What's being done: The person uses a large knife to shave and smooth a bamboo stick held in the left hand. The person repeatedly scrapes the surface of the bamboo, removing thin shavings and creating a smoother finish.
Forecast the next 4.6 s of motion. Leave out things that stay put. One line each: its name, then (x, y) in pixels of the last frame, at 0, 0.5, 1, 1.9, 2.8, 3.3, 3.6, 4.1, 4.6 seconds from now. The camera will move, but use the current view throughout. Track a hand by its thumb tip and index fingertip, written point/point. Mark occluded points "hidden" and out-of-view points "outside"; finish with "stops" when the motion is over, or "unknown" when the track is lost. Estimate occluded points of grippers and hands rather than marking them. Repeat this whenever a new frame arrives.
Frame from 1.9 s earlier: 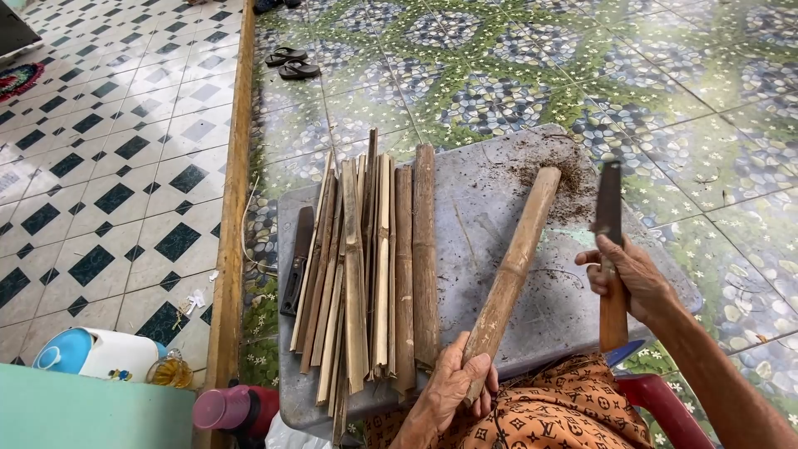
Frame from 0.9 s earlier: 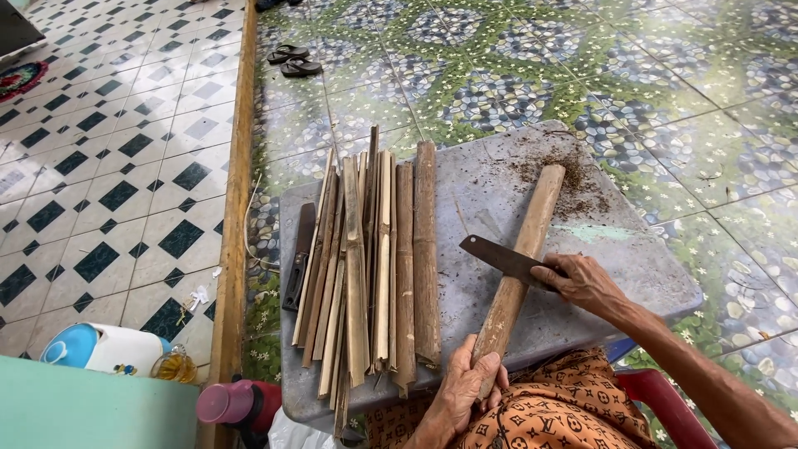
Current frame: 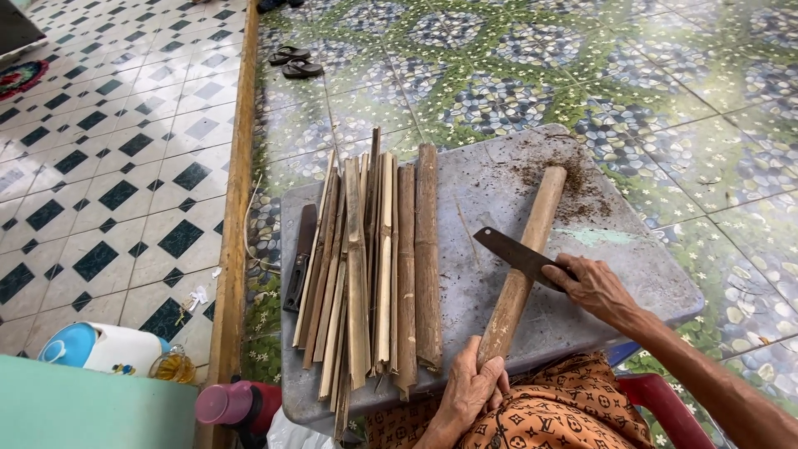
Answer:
left hand: (502, 354)/(506, 350) (502, 357)/(505, 352) (501, 356)/(502, 355) (501, 351)/(503, 342) (498, 350)/(499, 335) (498, 352)/(500, 341) (498, 352)/(501, 340) (499, 351)/(501, 340) (499, 351)/(503, 347)

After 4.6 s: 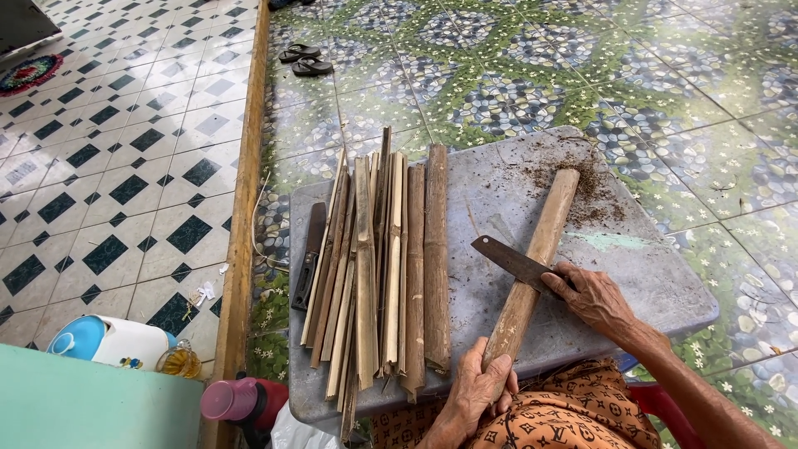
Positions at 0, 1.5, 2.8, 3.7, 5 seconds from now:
large knife with wooden handle: (549, 281) (558, 269) stops
left hand: (510, 354)/(513, 350) (505, 353)/(492, 333) (502, 356)/(485, 338) (499, 348)/(506, 345) (502, 351)/(505, 338)
right hand: (548, 277)/(551, 283) (562, 267)/(564, 273) (560, 268)/(565, 276) (563, 267)/(563, 269) (561, 266)/(567, 277)

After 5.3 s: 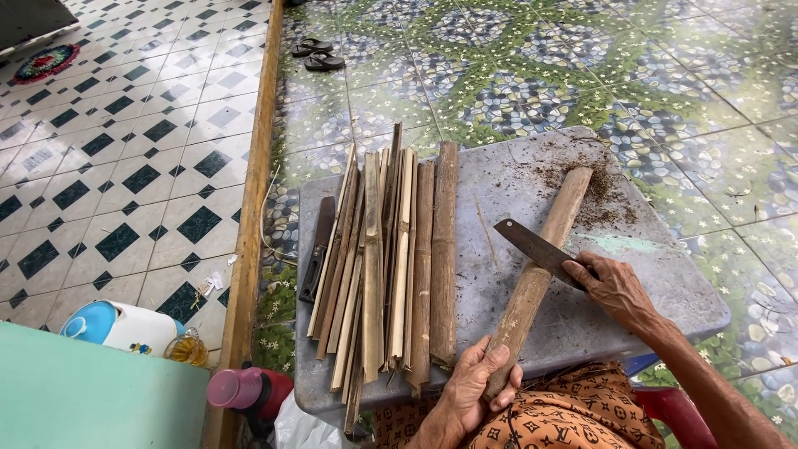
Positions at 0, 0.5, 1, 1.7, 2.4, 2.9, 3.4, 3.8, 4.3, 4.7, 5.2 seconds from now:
right hand: (568, 265)/(578, 281) (568, 265)/(576, 280) (569, 265)/(573, 278) (568, 266)/(574, 280) (568, 266)/(576, 280) (568, 267)/(578, 283) (567, 267)/(577, 282) (567, 267)/(575, 282) (567, 266)/(576, 281) (572, 262)/(577, 275) (575, 255)/(578, 260)

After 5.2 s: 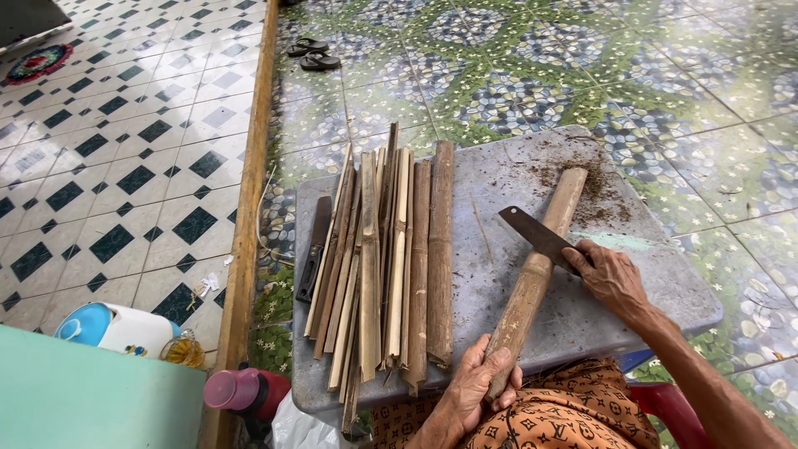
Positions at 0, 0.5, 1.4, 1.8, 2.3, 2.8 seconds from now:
left hand: (509, 349)/(513, 342) (509, 354)/(498, 331) (508, 355)/(510, 344) (507, 351)/(508, 346) (505, 354)/(508, 343) (509, 356)/(509, 353)

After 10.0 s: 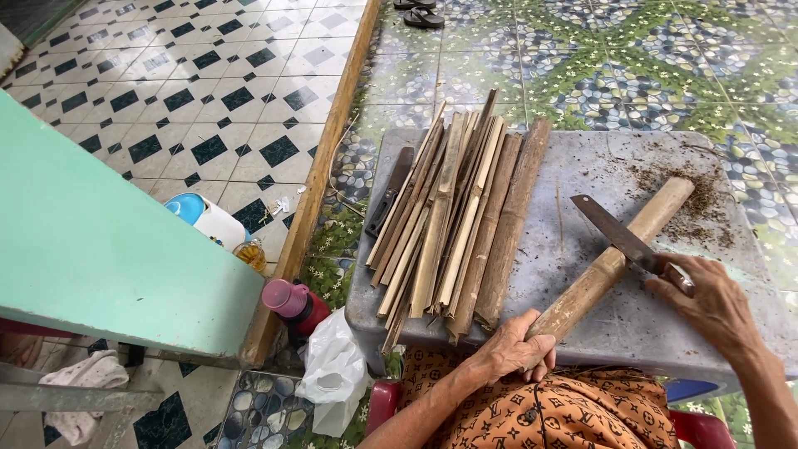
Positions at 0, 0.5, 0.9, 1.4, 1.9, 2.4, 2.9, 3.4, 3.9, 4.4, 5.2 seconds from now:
large knife with wooden handle: (652, 263) (654, 265) (654, 266) (650, 264) (649, 262) (649, 264) (636, 275) (670, 219) (666, 226) (697, 202) (704, 205)
left hand: (555, 337)/(557, 329) (554, 337)/(557, 330) (555, 339)/(556, 339) (551, 340)/(553, 335) (552, 338)/(555, 329) (551, 340)/(557, 332) (541, 333)/(539, 319) stops
right hand: (653, 289)/(660, 255) (652, 287)/(662, 253) (650, 286)/(662, 250) (647, 286)/(658, 253) (651, 278)/(669, 255) (649, 279)/(663, 266) (644, 295)/(650, 264) (675, 237)/(685, 213) (667, 241)/(668, 215) (696, 211)/(692, 190) (704, 213)/(700, 192)

